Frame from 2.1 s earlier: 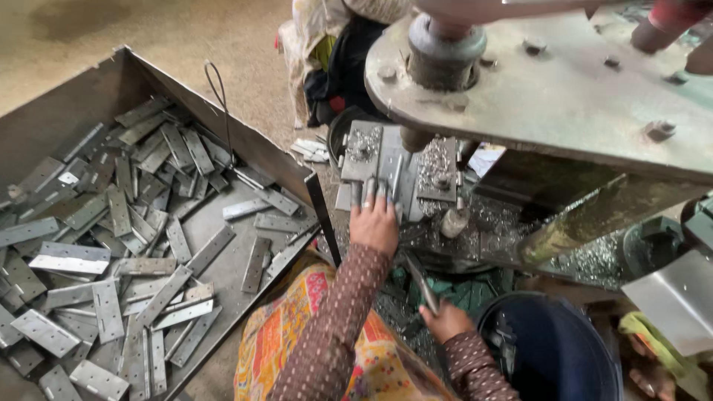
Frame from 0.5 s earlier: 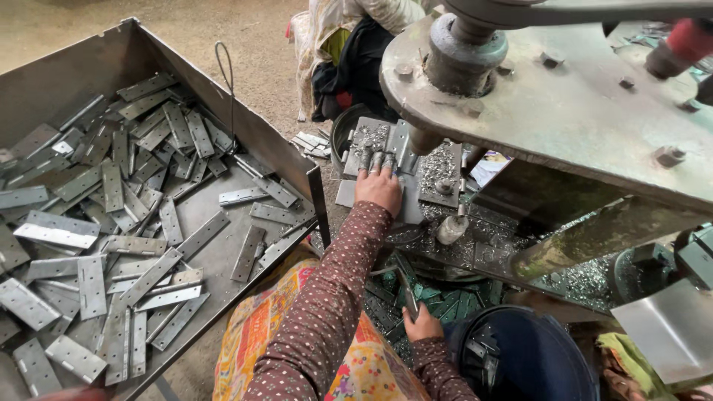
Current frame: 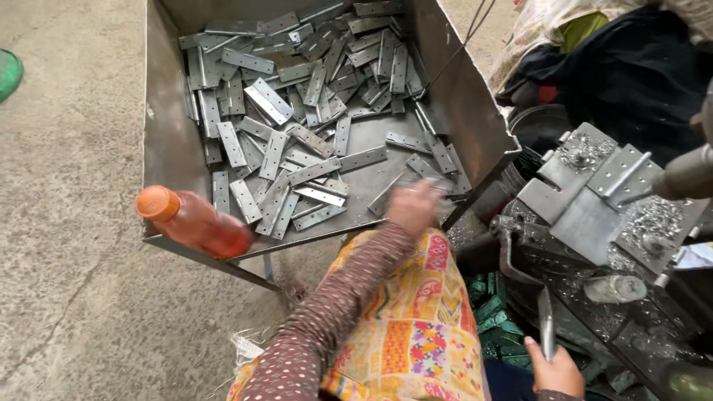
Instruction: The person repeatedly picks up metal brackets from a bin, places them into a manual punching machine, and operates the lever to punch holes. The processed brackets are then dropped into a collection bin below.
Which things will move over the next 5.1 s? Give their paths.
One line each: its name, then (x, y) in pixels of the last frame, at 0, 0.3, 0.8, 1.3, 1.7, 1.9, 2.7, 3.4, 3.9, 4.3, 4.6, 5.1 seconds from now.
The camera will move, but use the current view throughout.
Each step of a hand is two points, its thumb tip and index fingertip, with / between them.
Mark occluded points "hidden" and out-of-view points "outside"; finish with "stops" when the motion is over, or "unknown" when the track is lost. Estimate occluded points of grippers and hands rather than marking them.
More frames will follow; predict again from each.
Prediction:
bent metal lever handle: (546, 320) (550, 322) (549, 317) (543, 321) (541, 327) (535, 325) (537, 323) (520, 331) (521, 328) (517, 327) (547, 326) (551, 332)
steel hinge with holes: (624, 177) (624, 177) (624, 177) (624, 177) (624, 177) (624, 177) (634, 161) hidden hidden hidden hidden hidden
steel hinge with holes: (314, 170) (314, 170) (314, 173) (393, 191) (614, 246) (609, 230) (617, 210) (630, 192) (627, 199) (643, 189) (634, 227) (651, 249)
left hand: (428, 204)/(438, 189) (309, 173)/(314, 166) (310, 180)/(314, 172) (372, 181)/(370, 159) (594, 265)/(569, 242) (575, 253)/(565, 238) (572, 239)/(569, 230) (579, 230)/(574, 223) (569, 229)/(572, 224) (591, 218)/(582, 212) (580, 257)/(578, 244) (620, 249)/(595, 242)
right hand: (526, 341)/(538, 358) (530, 340)/(541, 359) (531, 336)/(543, 357) (528, 340)/(541, 354) (525, 342)/(540, 356) (521, 343)/(534, 360) (524, 344)/(535, 366) (508, 343)/(518, 359) (505, 350)/(519, 363) (502, 338)/(516, 345) (531, 353)/(545, 370) (537, 351)/(551, 366)

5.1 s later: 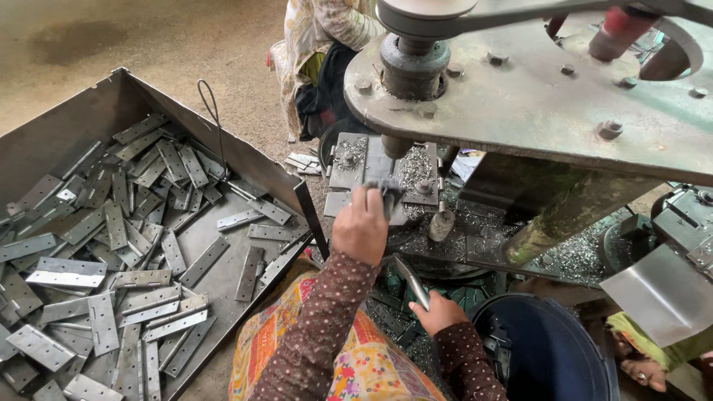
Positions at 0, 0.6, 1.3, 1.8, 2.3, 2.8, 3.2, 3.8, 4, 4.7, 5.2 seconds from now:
bent metal lever handle: (413, 283) (409, 287) (411, 291) (401, 296) (401, 296) (407, 296) (411, 282) (428, 278) (418, 274) (410, 284) (409, 282)
steel hinge with holes: (384, 196) (374, 201) (373, 187) (372, 181) (372, 167) (378, 157) stops
dull steel hinge with holes: (250, 274) (250, 274) (250, 274) (250, 274) (250, 274) (250, 274) (250, 274) (252, 260) (242, 266) (310, 199) (375, 215)
left hand: (386, 203)/(371, 208) (384, 227)/(371, 218) (369, 214)/(369, 211) (372, 213)/(367, 210) (373, 204)/(370, 204) (374, 190)/(373, 184) (321, 221)/(318, 210) (243, 271)/(240, 263) (221, 273)/(215, 266) (313, 226)/(303, 211) (381, 248)/(371, 236)
right hand: (412, 305)/(430, 308) (407, 307)/(425, 313) (409, 312)/(425, 313) (399, 310)/(413, 306) (398, 312)/(414, 306) (404, 313)/(417, 314) (405, 304)/(420, 305) (417, 295)/(436, 300) (414, 295)/(434, 302) (407, 305)/(428, 309) (405, 303)/(430, 307)

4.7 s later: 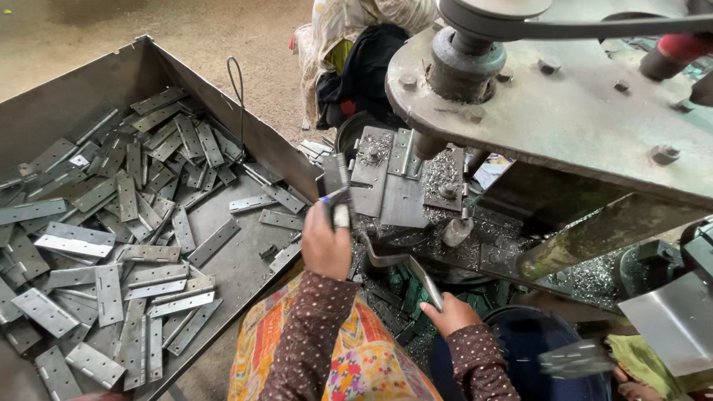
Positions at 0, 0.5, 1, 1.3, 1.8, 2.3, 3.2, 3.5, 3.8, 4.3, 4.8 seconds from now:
bent metal lever handle: (427, 283) (426, 281) (421, 301) (416, 296) (422, 295) (418, 297) (423, 298) (429, 286) (431, 284) (432, 282) (421, 293)
dull steel hinge with holes: (338, 189) (400, 211) (408, 193) (405, 192) (408, 178) (407, 166) (411, 153) (417, 209) (416, 223) (395, 188) (412, 192)
left hand: (339, 217)/(330, 201) (404, 245)/(394, 232) (402, 218)/(398, 212) (397, 227)/(394, 217) (400, 213)/(397, 207) (403, 199)/(401, 198) (403, 182)/(400, 183) (406, 240)/(404, 227) (418, 230)/(415, 228) (400, 206)/(374, 205) (404, 215)/(399, 208)
right hand: (422, 304)/(443, 310) (420, 302)/(445, 308) (417, 314)/(430, 316) (415, 314)/(429, 311) (413, 312)/(428, 308) (416, 312)/(429, 311) (419, 309)/(431, 308) (428, 305)/(445, 310) (429, 306)/(445, 312) (429, 307)/(446, 314) (419, 310)/(430, 312)

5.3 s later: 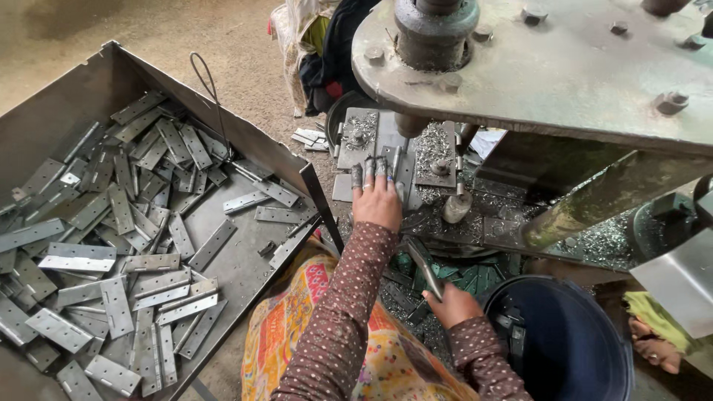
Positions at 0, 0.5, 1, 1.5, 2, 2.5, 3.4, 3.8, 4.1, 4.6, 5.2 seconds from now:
bent metal lever handle: (427, 272) (421, 268) (418, 272) (414, 276) (421, 270) (420, 273) (413, 277) (427, 275) (432, 258) (427, 260) (423, 270)
dull steel hinge with holes: (396, 172) (389, 174) (387, 173) (386, 176) (386, 157) (381, 157) (388, 133) stops
shiny steel hinge with holes: (187, 303) (187, 303) (187, 303) (187, 303) (187, 303) (187, 303) (187, 303) (187, 303) (191, 298) (209, 283) (373, 174)
left hand: (391, 192)/(386, 187) (383, 197)/(380, 194) (390, 190)/(382, 191) (385, 193)/(380, 189) (387, 188)/(380, 187) (380, 189)/(378, 183) (384, 170)/(380, 168) (331, 228)/(327, 215) (199, 307)/(191, 287) (203, 288)/(206, 280) (378, 197)/(353, 183)
right hand: (424, 293)/(441, 298) (420, 290)/(437, 295) (419, 288)/(433, 290) (414, 290)/(428, 286) (421, 290)/(435, 290) (419, 293)/(437, 294) (413, 293)/(425, 291) (416, 294)/(437, 296) (428, 280)/(446, 287) (424, 281)/(441, 285) (419, 291)/(438, 292)

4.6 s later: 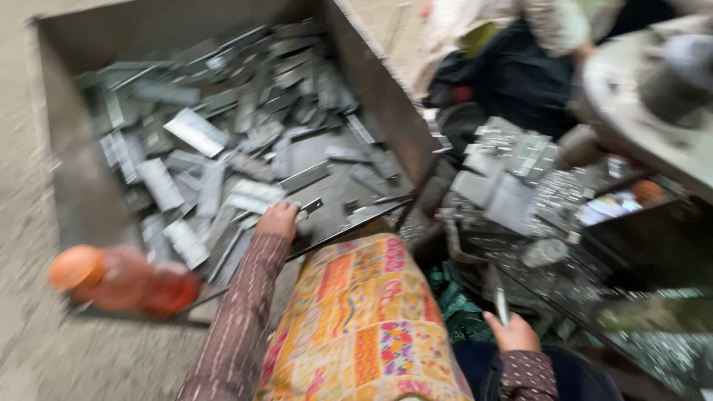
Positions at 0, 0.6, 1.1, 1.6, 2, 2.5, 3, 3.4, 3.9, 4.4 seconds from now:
bent metal lever handle: (498, 295) (496, 303) (480, 304) (488, 309) (477, 305) (474, 307) (483, 310) (476, 311) (504, 302) (501, 303)
shiny steel hinge with holes: (296, 212) (512, 193) (516, 200) (519, 201) (529, 184) (532, 173) (538, 166) (534, 167) (538, 253) (497, 187)
left hand: (293, 214)/(298, 208) (507, 217)/(486, 191) (500, 227)/(492, 219) (508, 231)/(500, 223) (503, 218)/(499, 213) (516, 208)/(509, 205) (514, 198)/(508, 197) (514, 197)/(507, 197) (523, 264)/(524, 253) (502, 208)/(508, 191)
right hand: (487, 313)/(499, 325) (484, 320)/(498, 331) (470, 319)/(480, 328) (479, 327)/(491, 336) (463, 321)/(475, 326) (468, 322)/(477, 329) (476, 328)/(487, 339) (468, 323)/(479, 327) (495, 317)/(506, 330) (493, 319)/(508, 332)

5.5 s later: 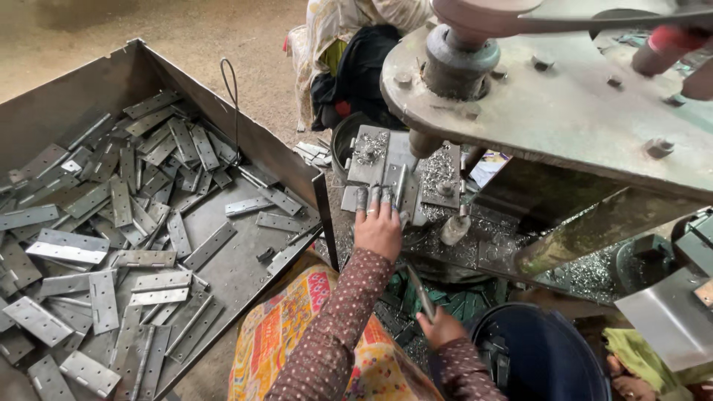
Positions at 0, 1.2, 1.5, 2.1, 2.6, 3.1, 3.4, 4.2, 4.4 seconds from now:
bent metal lever handle: (421, 294) (418, 294) (422, 292) (436, 267) (435, 263) (426, 270) (426, 280) (420, 296) (429, 281)
shiny steel hinge with holes: (400, 188) (402, 166) (404, 151) (400, 145) (400, 145) (400, 145) (400, 145) (400, 145) (406, 128)
steel hinge with holes: (194, 327) (194, 327) (194, 327) (194, 327) (197, 306) (288, 220) (392, 205) (398, 196) (401, 175)
left hand: (400, 209)/(390, 205) (399, 208)/(393, 202) (398, 188)/(395, 187) (278, 258)/(271, 250) (198, 312)/(189, 293) (286, 244)/(275, 220) (414, 227)/(388, 209) (396, 217)/(394, 210) (401, 204)/(393, 203)
right hand: (418, 310)/(433, 310) (417, 310)/(430, 310) (419, 308)/(432, 309) (432, 290)/(451, 298) (433, 287)/(452, 297) (422, 289)/(442, 294) (422, 297)/(443, 304) (417, 310)/(434, 306) (428, 306)/(445, 309)

